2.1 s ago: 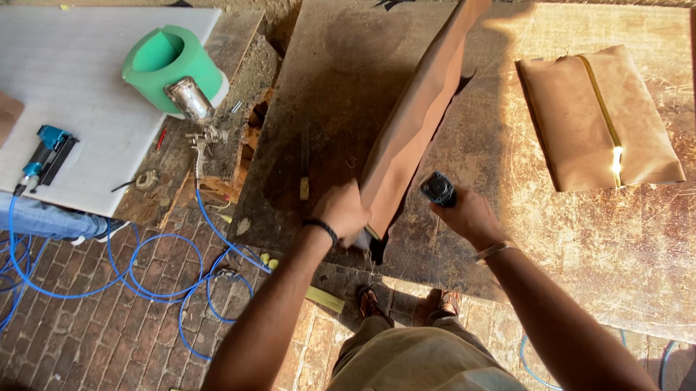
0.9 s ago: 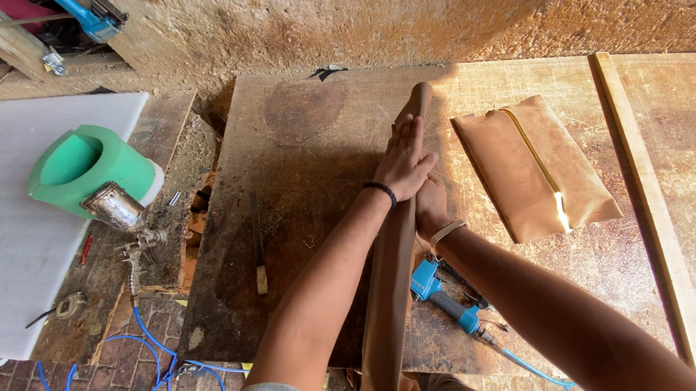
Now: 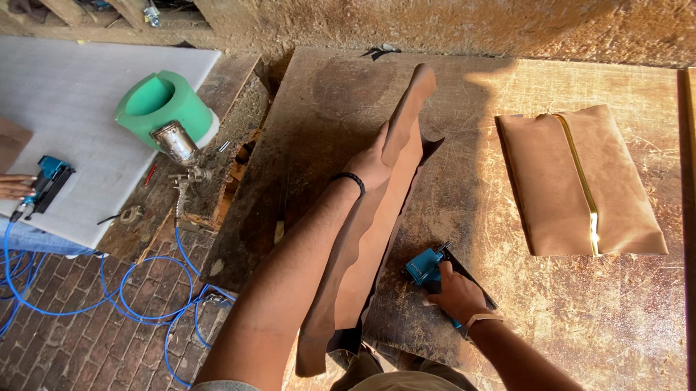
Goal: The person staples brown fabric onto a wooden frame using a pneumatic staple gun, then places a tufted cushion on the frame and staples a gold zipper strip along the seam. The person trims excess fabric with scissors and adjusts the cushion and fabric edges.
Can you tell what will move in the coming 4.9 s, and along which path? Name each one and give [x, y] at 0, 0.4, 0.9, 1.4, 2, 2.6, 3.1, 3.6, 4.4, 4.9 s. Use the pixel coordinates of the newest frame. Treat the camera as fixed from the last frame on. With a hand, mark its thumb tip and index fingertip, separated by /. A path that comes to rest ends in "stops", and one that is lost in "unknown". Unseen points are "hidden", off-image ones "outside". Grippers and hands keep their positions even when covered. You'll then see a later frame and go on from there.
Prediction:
long brown fabric panel with gold strip: [375, 212] [371, 216] [369, 215] [381, 204] [417, 211] [391, 210] [383, 201] [370, 203] [385, 199] [415, 205]
blue pneumatic staple gun: [437, 272] [446, 192] [436, 153] [442, 217] [442, 262] [442, 262] [445, 242] [435, 188] [430, 228] [469, 276]
left hand: [384, 167]/[386, 119] [380, 170]/[381, 120] [367, 179]/[373, 123] [387, 212]/[369, 165] [403, 208]/[404, 180] [396, 209]/[380, 170] [373, 207]/[369, 156] [358, 207]/[355, 157] [376, 240]/[362, 184] [385, 246]/[389, 214]
right hand: [424, 302]/[443, 274] [434, 202]/[438, 201] [419, 172]/[428, 165] [434, 230]/[439, 211] [442, 197]/[424, 195] [408, 179]/[393, 183] [441, 250]/[446, 217] [420, 192]/[426, 184] [425, 245]/[431, 227] [426, 223]/[404, 222]

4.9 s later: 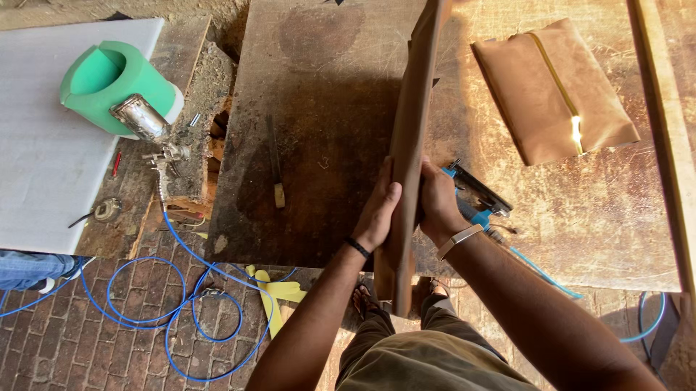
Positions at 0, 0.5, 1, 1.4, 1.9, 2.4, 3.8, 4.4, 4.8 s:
long brown fabric panel with gold strip: [411, 141] [394, 150] [380, 139] [376, 146] [369, 145] [378, 142] [487, 193] [491, 197] [403, 202]
blue pneumatic staple gun: [474, 198] [474, 198] [463, 191] [442, 187] [402, 156] [397, 202] hidden hidden [494, 195]
left hand: [393, 183]/[385, 157] [424, 162]/[406, 124] [361, 183]/[340, 136] [351, 183]/[332, 136] [353, 179]/[331, 135] [353, 159]/[338, 137] [391, 251]/[374, 250] [387, 252]/[395, 256] [352, 278]/[365, 288]
right hand: [424, 157]/[400, 163] [420, 164]/[406, 165] [405, 205]/[419, 197] [437, 204]/[446, 178] [403, 174]/[408, 174] [403, 220]/[411, 218] [523, 207]/[501, 198] [539, 210]/[514, 202] [443, 191]/[434, 187]

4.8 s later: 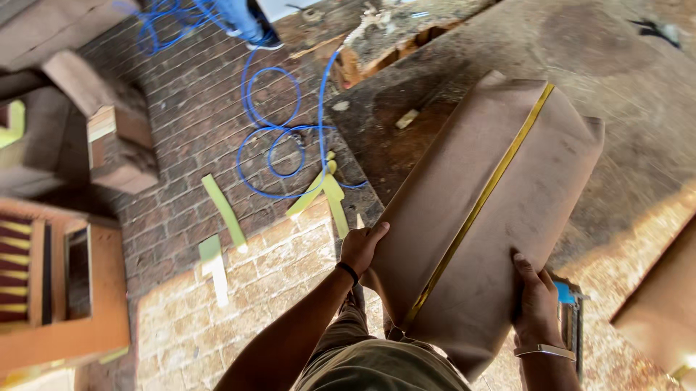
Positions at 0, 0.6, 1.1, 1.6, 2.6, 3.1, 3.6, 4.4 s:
long brown fabric panel with gold strip: [484, 217] [376, 202] [145, 263] outside outside outside outside outside
left hand: [384, 225]/[383, 244] [324, 240]/[333, 253] [203, 295]/[228, 296] [106, 370]/[144, 363] [54, 376]/[89, 363] outside [100, 235]/[114, 235] [100, 139]/[110, 141]
right hand: [519, 256]/[516, 249] [448, 215]/[451, 212] [287, 228]/[299, 215] [156, 273]/[175, 262] [98, 253]/[107, 247] [96, 206]/[107, 204] [89, 136]/[97, 135] [100, 80]/[102, 77]

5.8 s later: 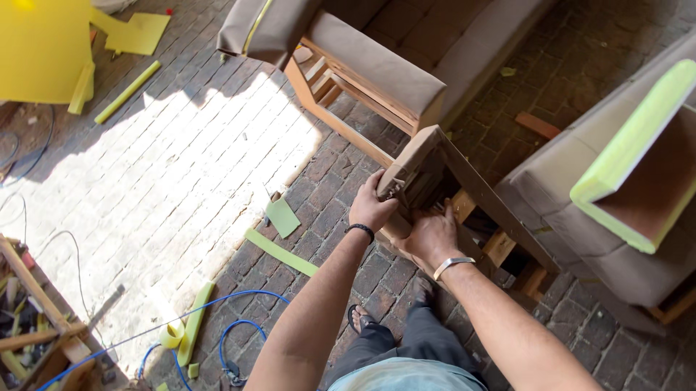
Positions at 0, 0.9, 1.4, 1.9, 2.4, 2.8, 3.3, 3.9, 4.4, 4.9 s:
tufted brown upholstered wooden frame: [468, 212] [291, 166] outside outside outside outside outside outside outside outside
left hand: [395, 201]/[381, 171] [259, 232]/[229, 211] outside outside outside outside outside outside outside outside
right hand: [396, 241]/[415, 218] [229, 208]/[237, 186] outside outside outside outside outside outside outside outside

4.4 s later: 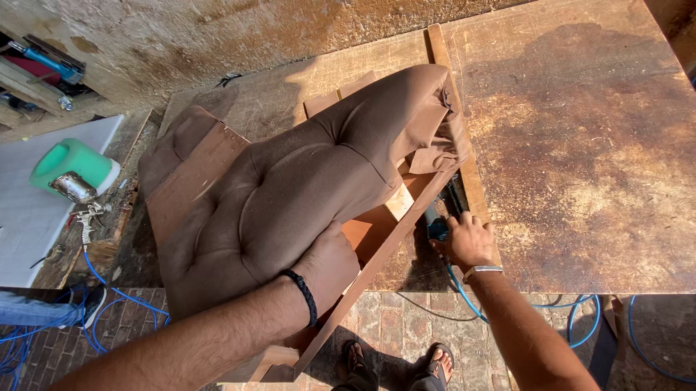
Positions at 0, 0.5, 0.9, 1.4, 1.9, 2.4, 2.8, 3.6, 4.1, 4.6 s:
blue pneumatic staple gun: [444, 217] [517, 187] stops
short brown fabric panel with gold strip: [339, 96] [339, 96] [339, 96] [339, 96] [339, 96] [360, 133] [378, 142] [299, 186] [303, 214] [314, 211]
tufted brown upholstered wooden frame: [288, 206] [305, 222] [299, 231] [311, 230] [314, 261] [362, 252] [336, 239] [325, 226] stops
left hand: [326, 276]/[323, 269] [408, 308]/[408, 290] [303, 188]/[305, 180] [214, 146]/[209, 156] [178, 238]/[169, 252] [185, 257]/[174, 271] [216, 249]/[185, 243] [248, 212]/[256, 190] [339, 264]/[334, 216] [286, 222]/[267, 197]
right hand: [442, 246]/[453, 221] [462, 247]/[475, 238] [381, 239]/[392, 208] [324, 199]/[366, 185] [315, 220]/[346, 203] [377, 140]/[399, 128] [388, 146]/[415, 150] [363, 176]/[372, 177] [360, 223]/[384, 199] [356, 215]/[376, 192]

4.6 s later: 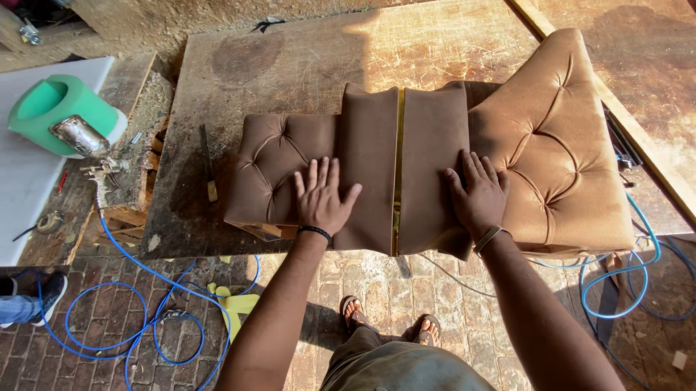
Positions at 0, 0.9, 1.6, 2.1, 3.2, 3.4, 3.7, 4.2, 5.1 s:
short brown fabric panel with gold strip: [400, 168] [410, 168] [407, 167] [393, 164] [383, 171] [381, 171] [354, 173] [364, 166] [353, 168]
tufted brown upholstered wooden frame: [478, 174] [478, 174] [478, 174] [478, 174] [462, 180] [462, 182] [432, 174] [439, 166] [425, 162]
left hand: [359, 183]/[334, 156] [380, 186]/[349, 154] [397, 172]/[374, 137] [487, 217]/[485, 175] [339, 144]/[316, 122] [246, 158]/[214, 166] [200, 176]/[185, 199] [320, 237]/[323, 190] [304, 228]/[299, 184]
right hand: [448, 172]/[466, 150] [459, 171]/[475, 150] [456, 173]/[473, 149] [505, 199]/[523, 171] [577, 173]/[589, 188] [578, 175]/[585, 176] [543, 149]/[564, 171] [409, 247]/[427, 186] [569, 169]/[559, 187]

